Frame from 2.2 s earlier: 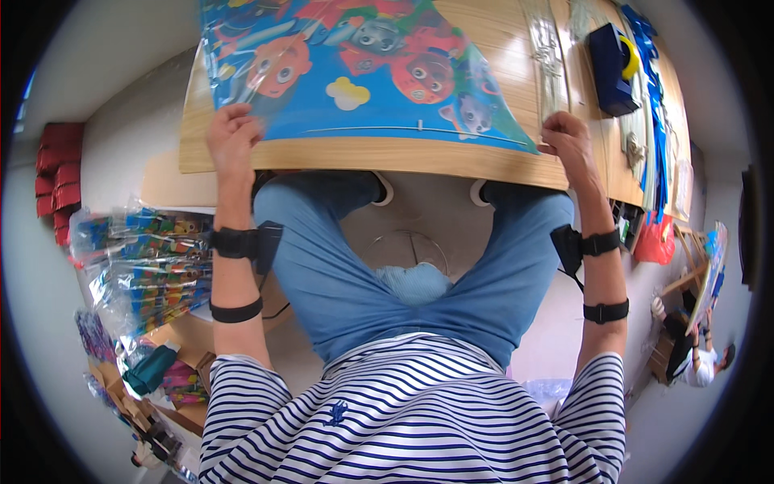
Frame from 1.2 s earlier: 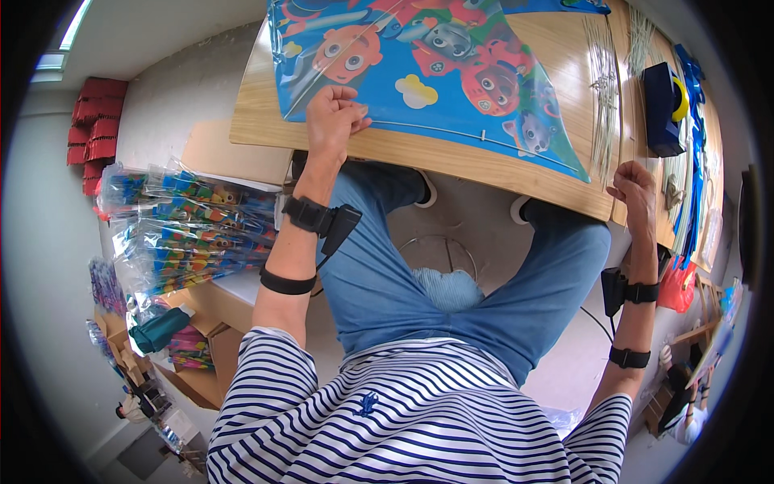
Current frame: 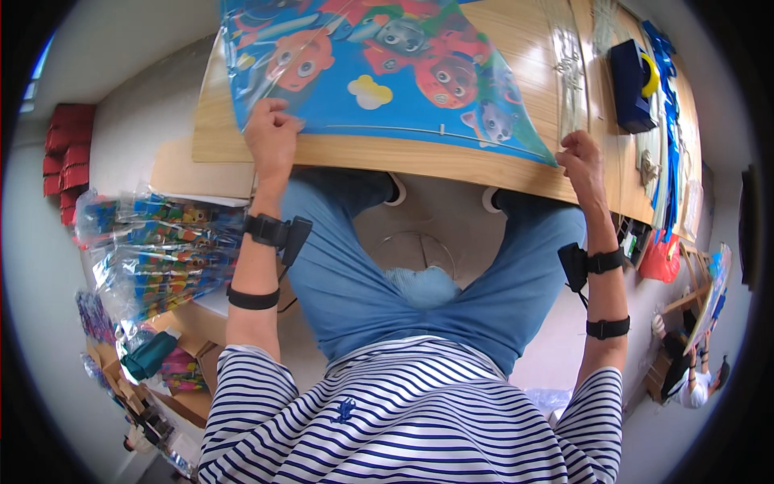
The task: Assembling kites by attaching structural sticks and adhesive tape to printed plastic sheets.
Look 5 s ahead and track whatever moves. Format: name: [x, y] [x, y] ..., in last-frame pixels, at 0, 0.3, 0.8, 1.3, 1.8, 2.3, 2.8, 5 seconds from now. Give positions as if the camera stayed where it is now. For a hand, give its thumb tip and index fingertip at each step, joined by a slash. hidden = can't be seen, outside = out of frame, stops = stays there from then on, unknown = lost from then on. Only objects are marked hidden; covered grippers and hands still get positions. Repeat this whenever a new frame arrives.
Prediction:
left hand: [298, 122]/[285, 107] [303, 122]/[291, 108] [306, 122]/[293, 107] [304, 120]/[291, 105] [303, 125]/[290, 112] [303, 125]/[292, 113] [302, 125]/[291, 114] [385, 181]/[356, 119]

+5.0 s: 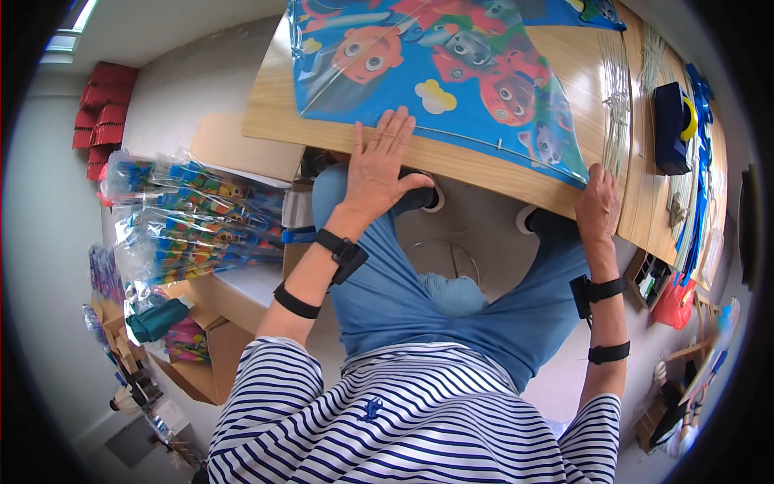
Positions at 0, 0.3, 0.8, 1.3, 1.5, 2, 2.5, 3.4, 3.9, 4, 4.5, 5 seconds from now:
left hand: [435, 186]/[416, 121] [398, 164]/[361, 113] [536, 235]/[545, 168] [522, 234]/[533, 164] [513, 231]/[518, 161] [556, 243]/[575, 186] [566, 198]/[579, 177] [584, 180]/[585, 180] [582, 181]/[586, 182] stops
right hand: [595, 187]/[592, 176] [596, 187]/[594, 177] [590, 181]/[588, 172] [590, 182]/[590, 176] [592, 184]/[591, 175] [589, 181]/[593, 171] [594, 186]/[597, 171] [600, 195]/[611, 172] [594, 195]/[598, 193] stops

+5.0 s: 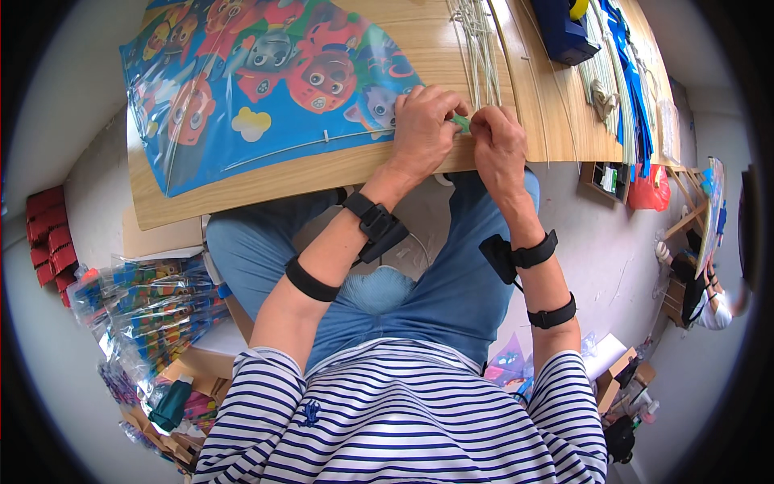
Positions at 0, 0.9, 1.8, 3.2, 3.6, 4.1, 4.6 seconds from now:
blue cartoon-printed kite sheet: [244, 85] [246, 84] [245, 77] [292, 46] [281, 47] [284, 58] [256, 72]
dark-handled scissors: hidden hidden hidden hidden [630, 141] [678, 134] [544, 213]
bundle of blue ribbons: [629, 65] [629, 65] [629, 65] [630, 82] [634, 92] stops
left hand: [457, 126]/[463, 116] [458, 125]/[462, 118] [458, 119]/[460, 117] [446, 128]/[435, 127] [436, 127]/[432, 122] [443, 124]/[450, 109] [466, 175]/[468, 158]
right hand: [478, 123]/[479, 124] [478, 125]/[479, 124] [474, 123]/[474, 121] [659, 161]/[660, 160] [632, 148]/[630, 146] [705, 161]/[701, 161] [592, 250]/[574, 257]

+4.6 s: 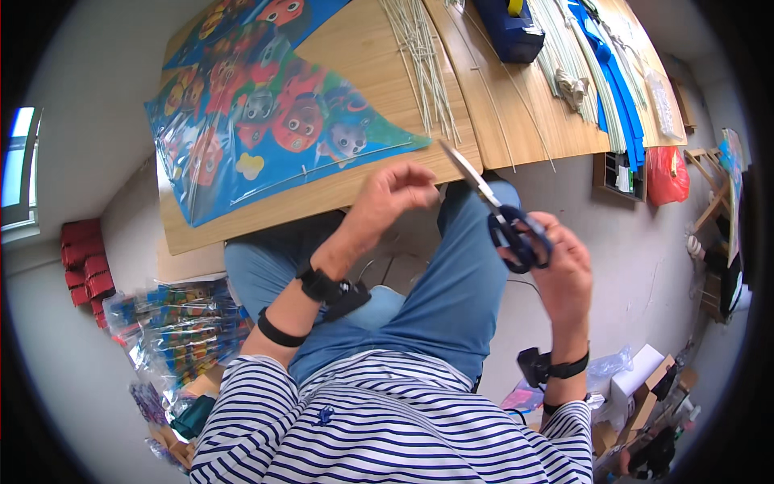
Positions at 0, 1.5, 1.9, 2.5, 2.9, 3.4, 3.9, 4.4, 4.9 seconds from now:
blue cartoon-printed kite sheet: [238, 127] [244, 134] [245, 145] [248, 152] [251, 152] [252, 153] [253, 152] [253, 154] [255, 134]
dark-handled scissors: [498, 213] [492, 140] [505, 215] [498, 236] [482, 234] [477, 230] [477, 230] [477, 233] [554, 166]
left hand: [424, 189]/[428, 174] [388, 183]/[388, 156] [417, 227]/[418, 222] [413, 207]/[419, 208] [418, 212]/[423, 208] [420, 212]/[423, 207] [421, 210]/[422, 205] [421, 212]/[423, 207] [411, 194]/[418, 189]
right hand: [558, 244]/[541, 256] [464, 179]/[477, 169] [481, 254]/[516, 233] [490, 264]/[531, 256] [478, 265]/[518, 249] [472, 258]/[512, 245] [473, 256]/[513, 244] [474, 259]/[512, 247] [536, 187]/[563, 197]

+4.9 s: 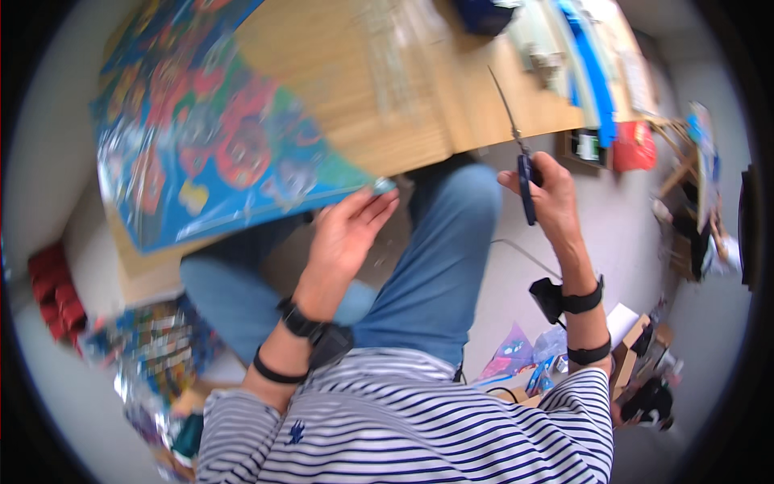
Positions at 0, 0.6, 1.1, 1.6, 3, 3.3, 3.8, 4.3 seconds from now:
blue cartoon-printed kite sheet: [187, 148] [190, 131] [190, 131] [190, 131] [179, 165] [185, 160] [185, 158] [191, 157]
dark-handled scissors: [521, 151] [602, 115] [607, 87] hidden hidden hidden hidden hidden
left hand: [364, 192]/[371, 185] [384, 207]/[397, 206] [299, 210]/[302, 201] [273, 205]/[269, 195] [321, 223]/[282, 166] [276, 247]/[234, 202] [227, 264]/[186, 231] [243, 260]/[200, 215]
right hand: [501, 176]/[531, 184] [596, 101]/[606, 123] [609, 87]/[616, 97] [612, 88]/[618, 95] [350, 191]/[378, 145] [295, 220]/[290, 171] [309, 216]/[294, 172] [279, 228]/[279, 174]

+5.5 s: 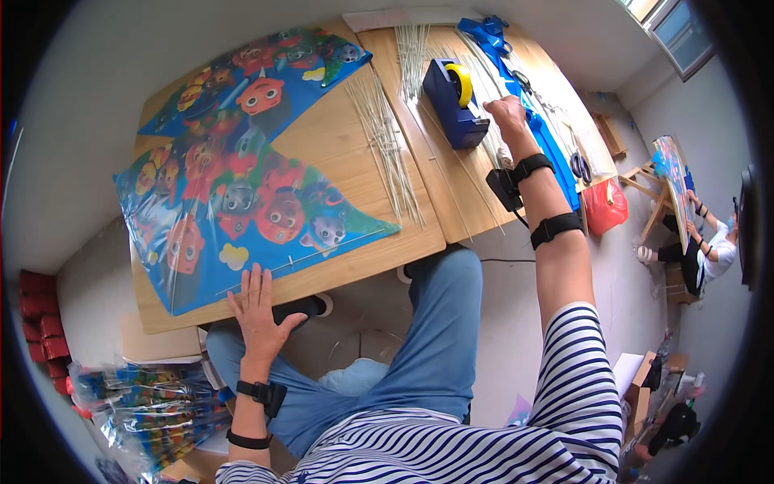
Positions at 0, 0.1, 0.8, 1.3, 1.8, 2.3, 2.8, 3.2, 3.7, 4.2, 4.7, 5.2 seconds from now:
piece of clear tape: hidden hidden [475, 129] [398, 176] [300, 249] [300, 254] [297, 261] hidden hidden hidden hidden hidden
piece of clear tape: hidden hidden hidden hidden hidden hidden hidden hidden hidden [477, 122] [481, 135] [483, 138]
left hand: [302, 319]/[263, 274] [302, 319]/[263, 274] [298, 319]/[261, 274] [282, 313]/[252, 285] [340, 316]/[319, 294] [342, 305]/[315, 280] [344, 304]/[317, 278] [346, 300]/[321, 274] [332, 309]/[307, 281] stops
right hand: [480, 108]/[488, 113] [476, 108]/[484, 114] [481, 127]/[476, 133] [397, 172]/[396, 174] [311, 245]/[313, 245] [306, 245]/[307, 245] [303, 223]/[306, 204] [306, 236]/[312, 226] [477, 108]/[481, 117] [479, 118]/[482, 121] [486, 139]/[483, 139] [487, 145]/[488, 149]

